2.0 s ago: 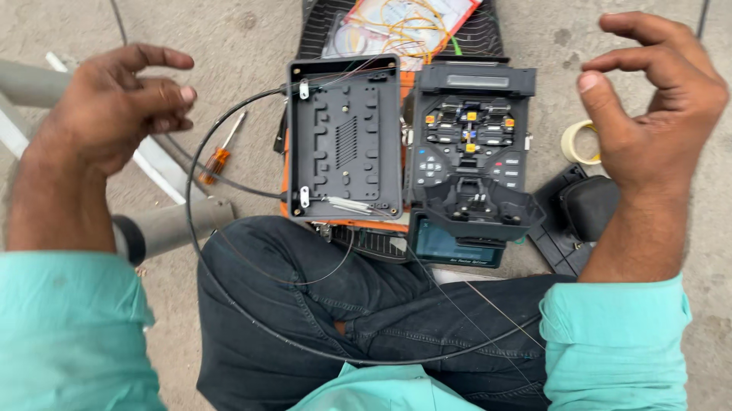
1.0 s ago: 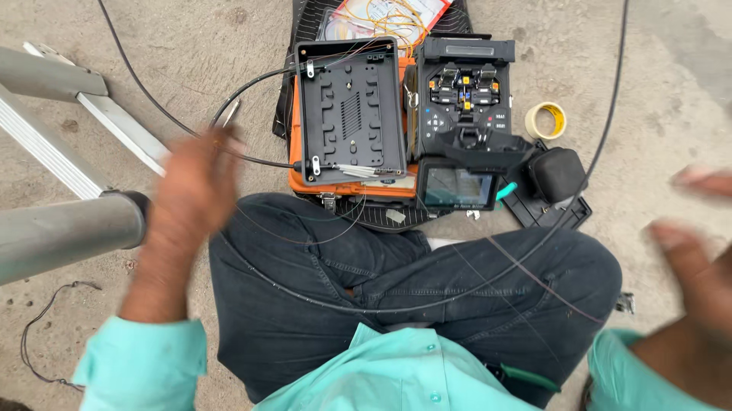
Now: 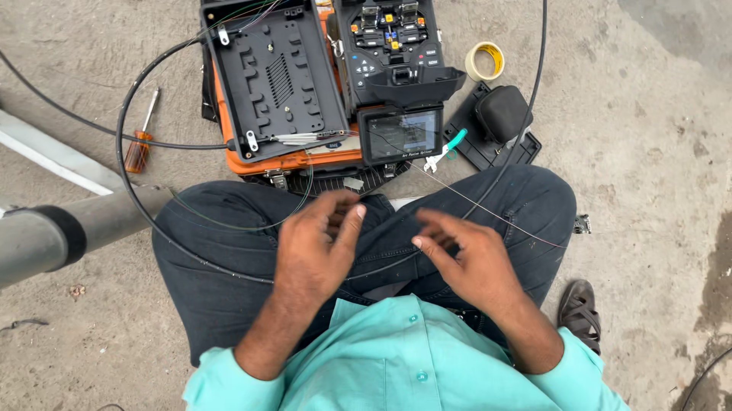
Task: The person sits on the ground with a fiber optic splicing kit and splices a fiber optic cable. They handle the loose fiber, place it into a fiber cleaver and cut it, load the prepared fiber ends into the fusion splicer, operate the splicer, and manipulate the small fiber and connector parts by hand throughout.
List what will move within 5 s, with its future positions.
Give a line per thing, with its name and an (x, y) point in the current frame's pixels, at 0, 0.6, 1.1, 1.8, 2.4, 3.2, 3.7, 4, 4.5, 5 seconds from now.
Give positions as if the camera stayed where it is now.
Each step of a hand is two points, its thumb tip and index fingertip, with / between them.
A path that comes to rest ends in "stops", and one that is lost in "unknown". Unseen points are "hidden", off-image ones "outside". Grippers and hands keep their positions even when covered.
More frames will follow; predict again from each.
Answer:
thin green optical fiber: (409, 215) (383, 215) (387, 224) (397, 227) (400, 231) (405, 236) stops
thin pink optical fiber: (480, 207) (451, 194) (412, 229) (408, 234) (408, 235) (409, 244) (408, 250) stops
left hand: (361, 211)/(354, 198) (389, 210)/(399, 208) (396, 225)/(403, 224) (393, 230)/(401, 230) (392, 234)/(398, 234) (393, 240)/(399, 240) (397, 241)/(403, 242) stops
right hand: (419, 244)/(420, 219) (444, 199)/(445, 186) (421, 239)/(414, 238) (418, 244)/(410, 243) (429, 234)/(416, 245) (431, 245)/(417, 251) (422, 250)/(410, 255) (431, 244)/(417, 252) (430, 246)/(417, 256) (417, 251)/(417, 245)

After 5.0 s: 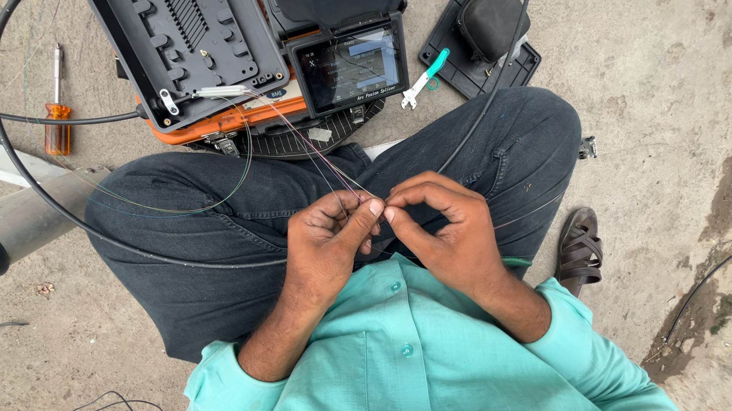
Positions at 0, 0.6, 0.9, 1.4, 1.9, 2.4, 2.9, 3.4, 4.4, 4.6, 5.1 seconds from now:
clear splice protection sleeve: hidden hidden hidden (221, 105) (221, 105) (221, 105) (221, 106) (234, 106) (323, 220) (299, 203) (346, 221)
thin green optical fiber: (376, 202) (372, 209) (368, 208) (316, 211) (360, 207) (339, 183) (341, 194) (336, 197) (335, 247) (337, 254) (352, 244)
thin pink optical fiber: (377, 209) (386, 225) (385, 215) (415, 188) (402, 188) (414, 192) stops
left hand: (374, 205)/(379, 205) (378, 210)/(381, 212) (376, 211)/(380, 202) (349, 235)/(373, 219) (426, 260)/(451, 260) (323, 225)/(331, 222) (244, 134)/(219, 105) (227, 121)/(212, 103) (332, 254)/(334, 246) (316, 240)/(313, 233) (376, 278)/(379, 268)
right hand: (393, 213)/(392, 206) (411, 196)/(403, 196) (398, 220)/(389, 215) (432, 201)/(423, 193) (397, 222)/(401, 176) (393, 212)/(382, 201) (401, 231)/(389, 221) (392, 239)/(382, 234) (455, 377)/(443, 344) (462, 334)/(448, 309) unknown

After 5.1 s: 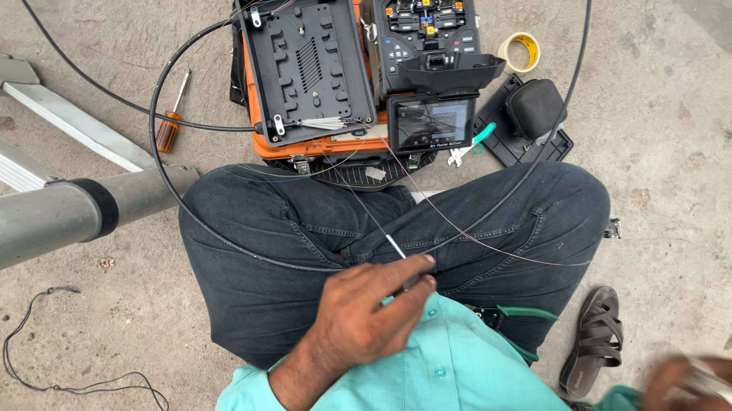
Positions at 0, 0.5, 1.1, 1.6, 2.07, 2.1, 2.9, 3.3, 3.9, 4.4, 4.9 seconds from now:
dark green-handled fiber stripper: (509, 316) (509, 316) (509, 316) (509, 316) (509, 316) (509, 316) (509, 316) (524, 327) (557, 308) (543, 295) (533, 295)
clear splice protection sleeve: (395, 245) (387, 236) (371, 202) stops
thin green optical fiber: (406, 260) (402, 253) (415, 261) (478, 273) (488, 279) (486, 279) (481, 269) (471, 268) (518, 286) (504, 286) (501, 285)
left hand: (421, 294)/(428, 284) (438, 311)/(449, 283) (404, 295)/(409, 293) (470, 282)/(469, 274) (498, 305)/(492, 264) (496, 302)/(490, 272) (466, 273)/(468, 270) (454, 274)/(457, 271) (505, 294)/(505, 292) (493, 294)/(490, 299) (491, 291)/(487, 297)

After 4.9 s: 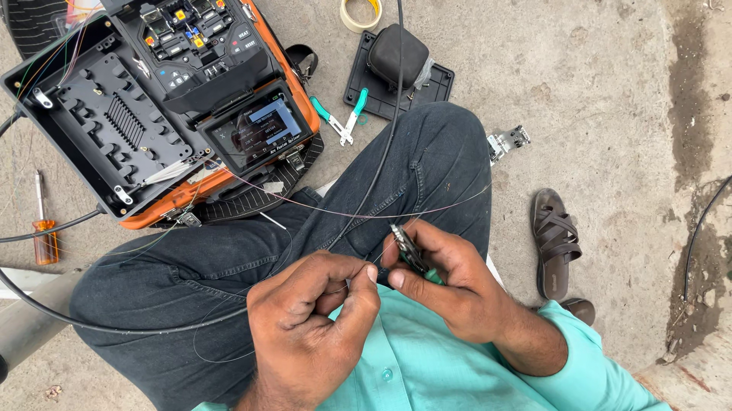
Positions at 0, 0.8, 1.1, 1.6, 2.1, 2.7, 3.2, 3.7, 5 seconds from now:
silver fiber cleaver: (506, 143) (506, 143) (506, 143) (506, 143) (506, 143) (521, 136) (470, 195) (388, 247) (391, 252)
dark green-handled fiber stripper: (414, 256) (432, 251) (460, 234) (531, 224) (479, 262) stops
thin green optical fiber: (375, 263) (384, 280) (386, 278) (396, 284) (341, 262) (326, 254) (389, 269) (366, 276) (368, 282)
left hand: (369, 272)/(365, 281) (371, 295)/(359, 309) (373, 291)/(367, 298) (377, 298)/(373, 305) (330, 278)/(328, 263) (308, 269)/(306, 253) (378, 277)/(372, 259) (368, 294)/(364, 277) (369, 292)/(348, 258)
right hand: (396, 278)/(390, 265) (405, 261)/(407, 250) (420, 269)/(436, 235) (461, 250)/(505, 230) (487, 212)/(497, 196) (490, 145)/(519, 125) (484, 221)/(468, 154) (402, 291)/(381, 203) (399, 274)/(393, 220)

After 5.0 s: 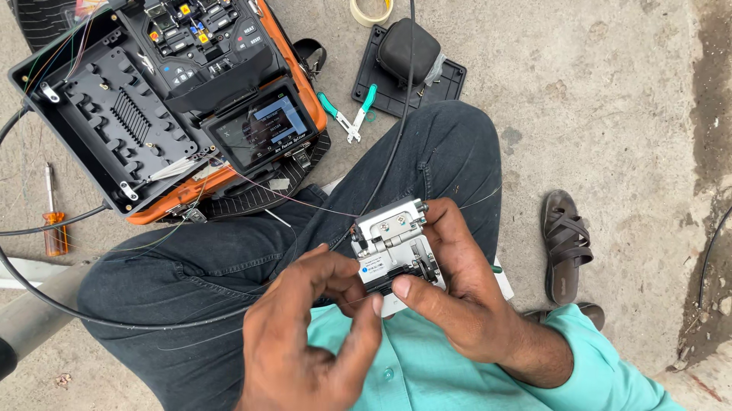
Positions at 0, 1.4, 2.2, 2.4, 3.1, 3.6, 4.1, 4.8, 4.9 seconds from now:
silver fiber cleaver: (396, 260) (395, 263) (401, 264) (403, 253) (419, 240) (527, 188) (526, 145) (454, 81) hidden
thin green optical fiber: (372, 288) (367, 287) hidden hidden (383, 272) (313, 295) (167, 78) (183, 82) (183, 81)
left hand: (372, 298)/(352, 264) (349, 306)/(345, 227) (419, 307)/(399, 251) (413, 304)/(399, 239) (390, 306)/(380, 268) (299, 287)/(292, 281) (150, 86)/(145, 79) (159, 78)/(151, 59) (161, 80)/(150, 59)
right hand: (403, 281)/(399, 224) (402, 315)/(393, 220) (386, 321)/(397, 198) (385, 304)/(394, 202) (438, 277)/(412, 191) (512, 235)/(527, 149) (496, 141)/(525, 120) (465, 11)/outside outside

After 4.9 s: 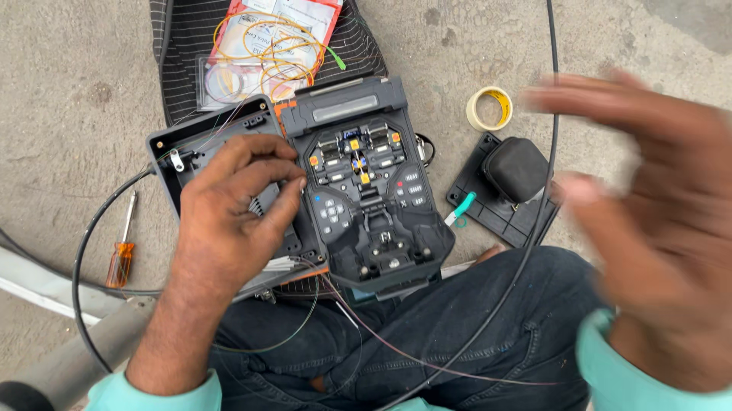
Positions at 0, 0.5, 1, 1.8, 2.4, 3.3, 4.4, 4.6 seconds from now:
second thin optical fiber strand: hidden hidden hidden hidden hidden (244, 123) (219, 11) (231, 7)
left hand: (295, 187)/(294, 169) (298, 197)/(298, 175) (300, 196)/(299, 176) (301, 197)/(300, 173) (162, 179)/(124, 130) (279, 97)/(258, 74) outside outside
right hand: (574, 188)/(590, 123) (381, 137)/(344, 99) (379, 144)/(347, 103) (393, 148)/(364, 110) (444, 77)/(433, 51) (445, 62)/(448, 33) (255, 20)/outside (264, 15)/outside

